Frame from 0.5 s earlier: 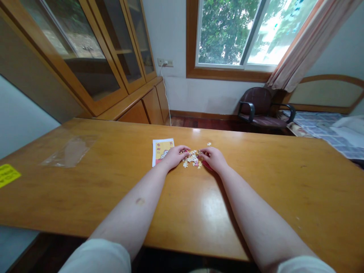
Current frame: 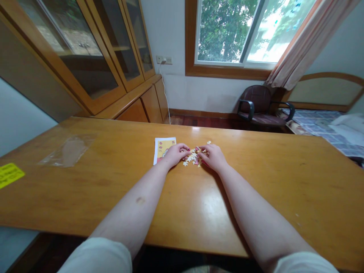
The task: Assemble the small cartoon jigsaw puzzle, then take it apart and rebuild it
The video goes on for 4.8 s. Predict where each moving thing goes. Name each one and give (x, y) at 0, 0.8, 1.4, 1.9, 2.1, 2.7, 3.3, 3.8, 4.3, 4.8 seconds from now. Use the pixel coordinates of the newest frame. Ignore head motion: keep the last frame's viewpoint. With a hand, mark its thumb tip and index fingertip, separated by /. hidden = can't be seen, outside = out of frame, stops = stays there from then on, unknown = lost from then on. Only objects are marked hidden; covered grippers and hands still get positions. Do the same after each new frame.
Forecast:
left hand: (191, 153)/(190, 151) (191, 155)/(193, 151) (181, 147)/(182, 149) (195, 162)/(198, 159) (192, 158)/(195, 157) (189, 151)/(191, 148) (189, 150)/(191, 147) (191, 155)/(195, 153) (192, 156)/(195, 153) (196, 164)/(198, 161)
right hand: (198, 154)/(197, 149) (197, 153)/(195, 152) (204, 160)/(198, 158) (201, 153)/(199, 150) (198, 164)/(197, 157) (201, 170)/(199, 158) (204, 168)/(205, 160) (203, 167)/(204, 162) (202, 155)/(206, 155) (201, 156)/(200, 155)

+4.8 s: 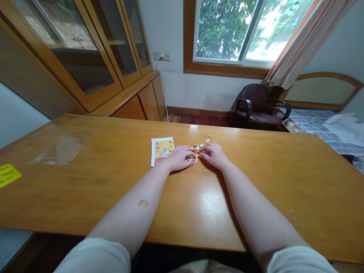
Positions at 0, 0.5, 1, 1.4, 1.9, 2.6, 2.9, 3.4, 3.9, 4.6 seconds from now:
pile of small jigsaw pieces: (195, 154) (196, 152) (197, 152) (198, 153) (196, 153) (200, 156) (199, 156) (198, 157) (202, 157) (200, 159)
left hand: (195, 163)/(197, 160) (193, 160)/(195, 160) (194, 161)/(198, 160) (194, 161)/(198, 160) (191, 159)/(193, 149) (189, 154)/(194, 154) (191, 154)/(195, 153) (192, 155)/(195, 152) (199, 170)/(205, 159) (198, 165)/(200, 164)
right hand: (199, 154)/(199, 153) (193, 162)/(193, 154) (195, 160)/(196, 152) (199, 154)/(199, 151) (202, 150)/(202, 151) (209, 149)/(208, 146) (207, 165)/(210, 161) (205, 157)/(209, 158) (206, 158)/(207, 159) (204, 162)/(205, 161)

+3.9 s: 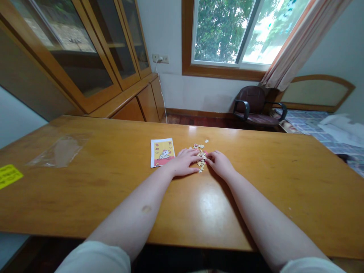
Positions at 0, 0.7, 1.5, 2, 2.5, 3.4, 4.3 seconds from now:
left hand: (199, 170)/(205, 159) (198, 166)/(199, 165) (191, 153)/(194, 150) (188, 155)/(194, 151) (185, 156)/(185, 160) (181, 154)/(185, 155) (183, 155)/(188, 150)
right hand: (206, 159)/(206, 159) (203, 162)/(204, 162) (214, 150)/(214, 155) (205, 161)/(206, 150) (200, 167)/(204, 148) (188, 189)/(183, 170) (211, 146)/(215, 140)

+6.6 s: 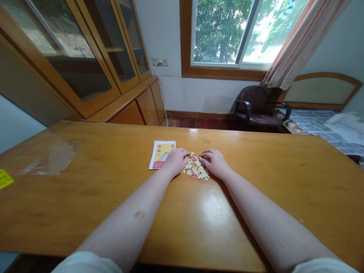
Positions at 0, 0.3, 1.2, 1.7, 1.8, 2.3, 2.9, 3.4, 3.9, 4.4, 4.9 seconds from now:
right hand: (201, 159)/(199, 157) (207, 153)/(206, 157) (196, 162)/(194, 154) (203, 158)/(196, 153) (201, 160)/(195, 157) (198, 160)/(197, 159) (199, 159)/(197, 157) (203, 156)/(202, 155) (200, 158)/(197, 155) (197, 164)/(194, 160) (199, 158)/(197, 153)

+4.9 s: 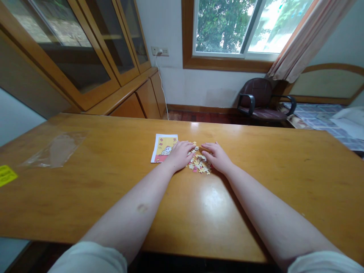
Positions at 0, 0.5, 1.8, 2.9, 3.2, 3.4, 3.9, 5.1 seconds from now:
left hand: (194, 153)/(197, 147) (195, 155)/(197, 148) (192, 150)/(193, 145) (186, 147)/(188, 145) (183, 146)/(186, 145) (184, 147)/(188, 147) stops
right hand: (202, 152)/(199, 147) (197, 160)/(194, 154) (199, 155)/(197, 143) (199, 156)/(200, 145) (198, 157)/(199, 148) (198, 156)/(199, 146) (201, 153)/(201, 147) (203, 152)/(201, 150)

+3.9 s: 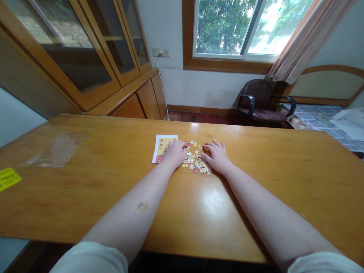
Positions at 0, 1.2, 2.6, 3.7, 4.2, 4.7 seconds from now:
left hand: (184, 148)/(188, 148) (185, 147)/(187, 148) (188, 151)/(192, 151) (196, 155)/(197, 150) (195, 155)/(197, 148) (190, 149)/(191, 147)
right hand: (201, 153)/(202, 147) (204, 153)/(201, 151) (204, 152)/(204, 153) (215, 143)/(210, 144) stops

